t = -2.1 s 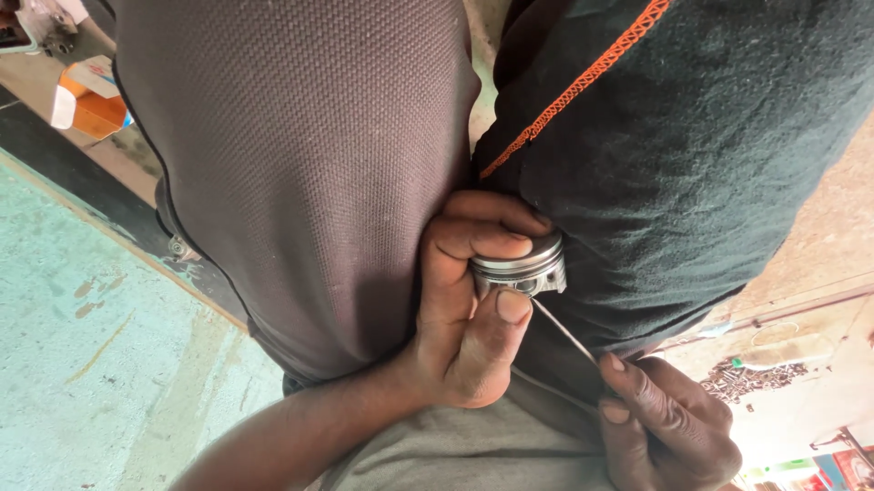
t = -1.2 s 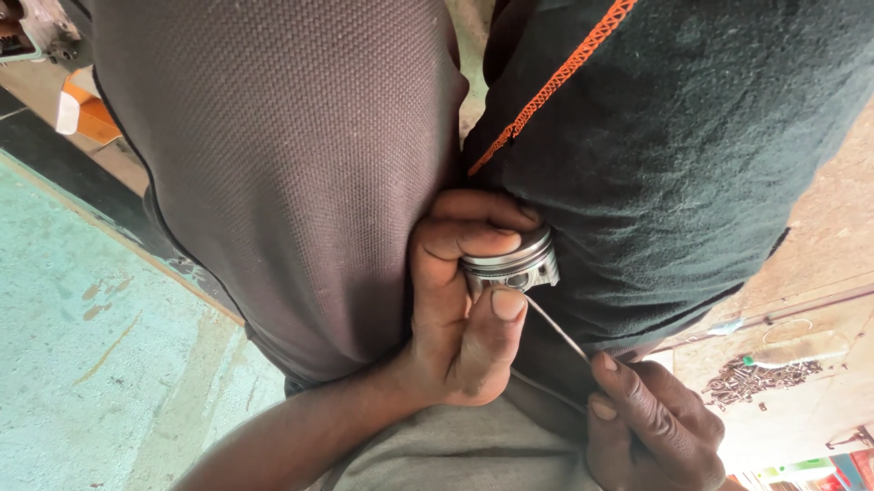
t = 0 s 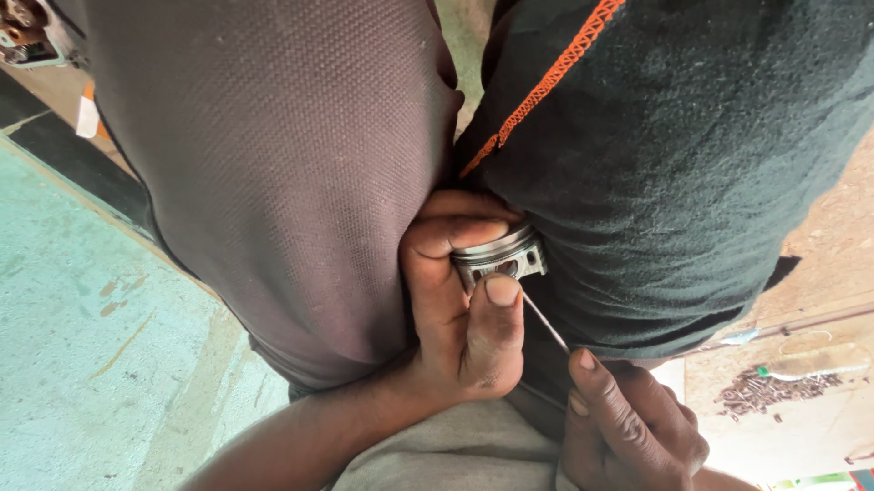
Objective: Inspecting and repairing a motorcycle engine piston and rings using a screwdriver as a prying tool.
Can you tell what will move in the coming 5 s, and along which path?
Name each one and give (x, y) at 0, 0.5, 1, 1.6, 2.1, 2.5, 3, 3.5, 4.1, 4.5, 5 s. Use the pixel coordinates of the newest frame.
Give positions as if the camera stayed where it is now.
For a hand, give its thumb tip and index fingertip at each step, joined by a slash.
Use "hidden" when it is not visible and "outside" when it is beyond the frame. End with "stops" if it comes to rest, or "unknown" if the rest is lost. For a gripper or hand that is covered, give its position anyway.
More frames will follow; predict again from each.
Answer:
silver engine piston: (503, 258) (506, 255) (503, 255) (520, 284) (508, 312) (516, 409) (511, 395) (510, 385) (520, 379) (542, 411) (547, 422)
green-handled screwdriver: (564, 346) (566, 344) (563, 342) (624, 363) (749, 378) (604, 435) (579, 414) (576, 405) (571, 395) (619, 430) (747, 430)
left hand: (507, 283)/(482, 231) (509, 281)/(488, 230) (508, 281)/(486, 227) (498, 310)/(506, 259) (447, 367)/(504, 275) outside/(518, 335) outside/(425, 403) (254, 264)/(232, 231) outside outside/(565, 472) outside/(581, 358)
right hand: (578, 375)/(585, 353) (581, 375)/(587, 353) (580, 371)/(583, 350) (634, 398)/(645, 358) (751, 423)/(739, 374) (555, 432)/(598, 378) (539, 398)/(563, 382) (534, 392)/(565, 370) (540, 388)/(566, 363) (576, 416)/(578, 396) (617, 434)/(675, 409)

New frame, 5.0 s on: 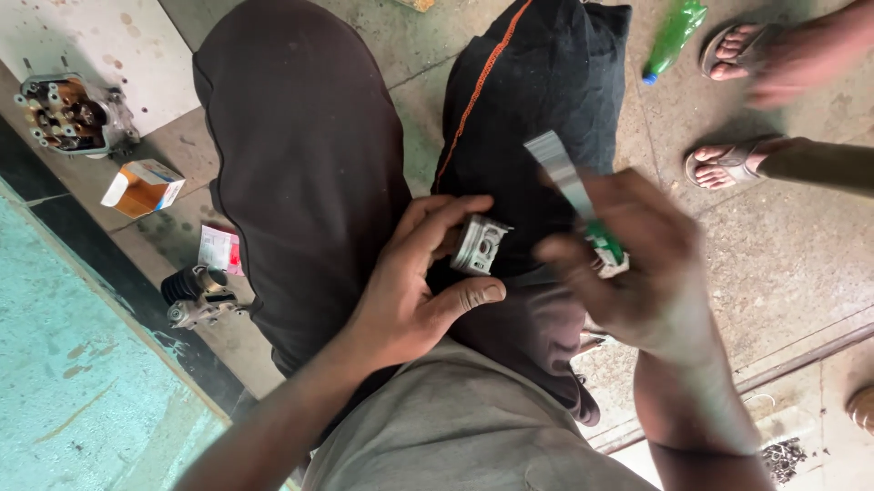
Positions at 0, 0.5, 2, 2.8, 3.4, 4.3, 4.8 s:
green-handled screwdriver: (582, 209) (554, 204) (538, 224) (540, 221) stops
left hand: (506, 299)/(495, 204) (510, 292)/(491, 200) (517, 282)/(500, 205) (514, 291)/(489, 199) (512, 291)/(490, 197) (516, 290)/(493, 215) (518, 283)/(494, 212)
right hand: (527, 259)/(537, 192) (554, 216)/(580, 173) (525, 273)/(527, 269) (553, 261)/(556, 246) (549, 273)/(520, 233) (543, 277)/(547, 259) (522, 260)/(506, 237)

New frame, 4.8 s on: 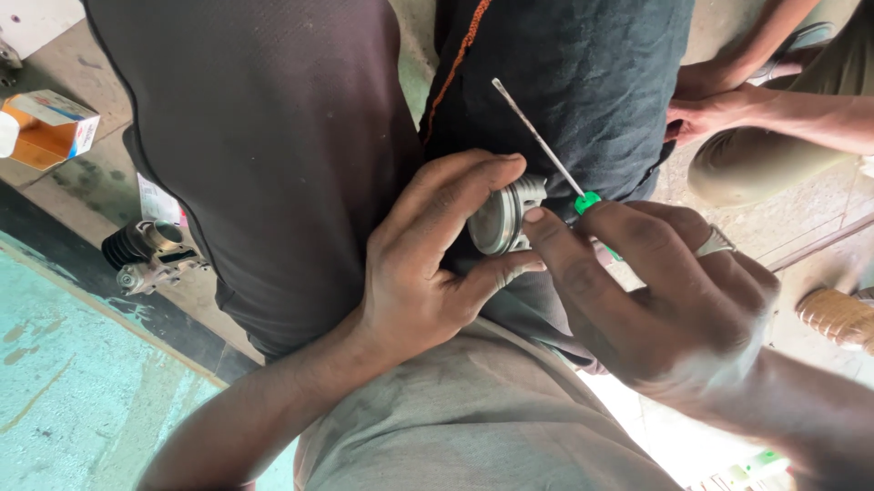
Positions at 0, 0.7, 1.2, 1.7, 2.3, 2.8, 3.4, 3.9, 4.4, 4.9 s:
silver engine piston: (504, 215) (511, 217) (516, 225) (523, 231) (522, 227) (522, 225) (506, 221) (514, 225) (518, 230) (521, 237)
left hand: (543, 260)/(512, 174) (545, 266)/(514, 175) (549, 264)/(523, 181) (554, 257)/(538, 185) (545, 258)/(534, 176) (544, 256)/(525, 170) (531, 266)/(508, 173) (536, 294)/(513, 180) (543, 289)/(525, 193) (553, 289)/(534, 201)
right hand: (550, 234)/(535, 209) (577, 252)/(619, 204) (572, 247)/(621, 186) (564, 234)/(619, 179) (557, 246)/(573, 224) (585, 243)/(593, 210) (553, 229)/(575, 206) (569, 224)/(590, 222) (541, 255)/(566, 248) (567, 259)/(573, 273)

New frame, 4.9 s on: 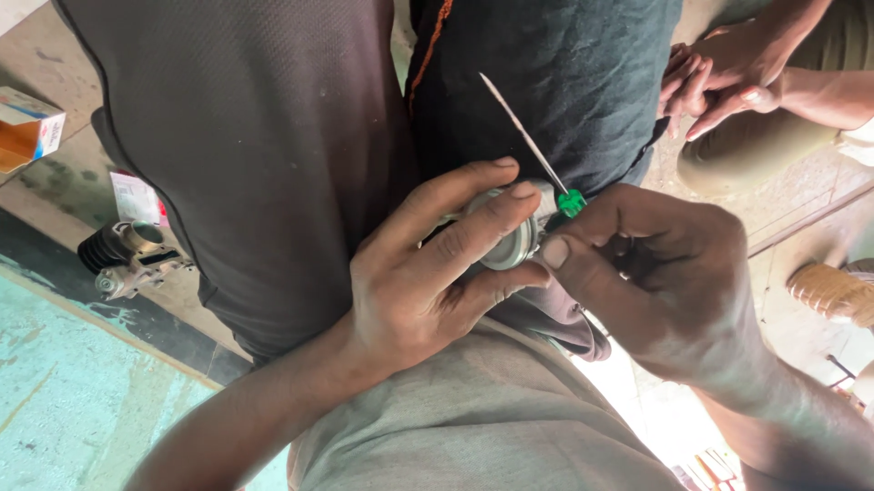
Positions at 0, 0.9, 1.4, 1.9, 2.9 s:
silver engine piston: (516, 232) (514, 237) (512, 233) (486, 224) (475, 214)
left hand: (549, 284)/(530, 195) (549, 286)/(533, 208) (540, 276)/(520, 192) (501, 251)/(500, 185) (499, 248)/(475, 197)
right hand: (563, 253)/(569, 267) (561, 260)/(557, 262) (538, 251)/(548, 240) (516, 257)/(526, 241) (512, 232)/(547, 216)

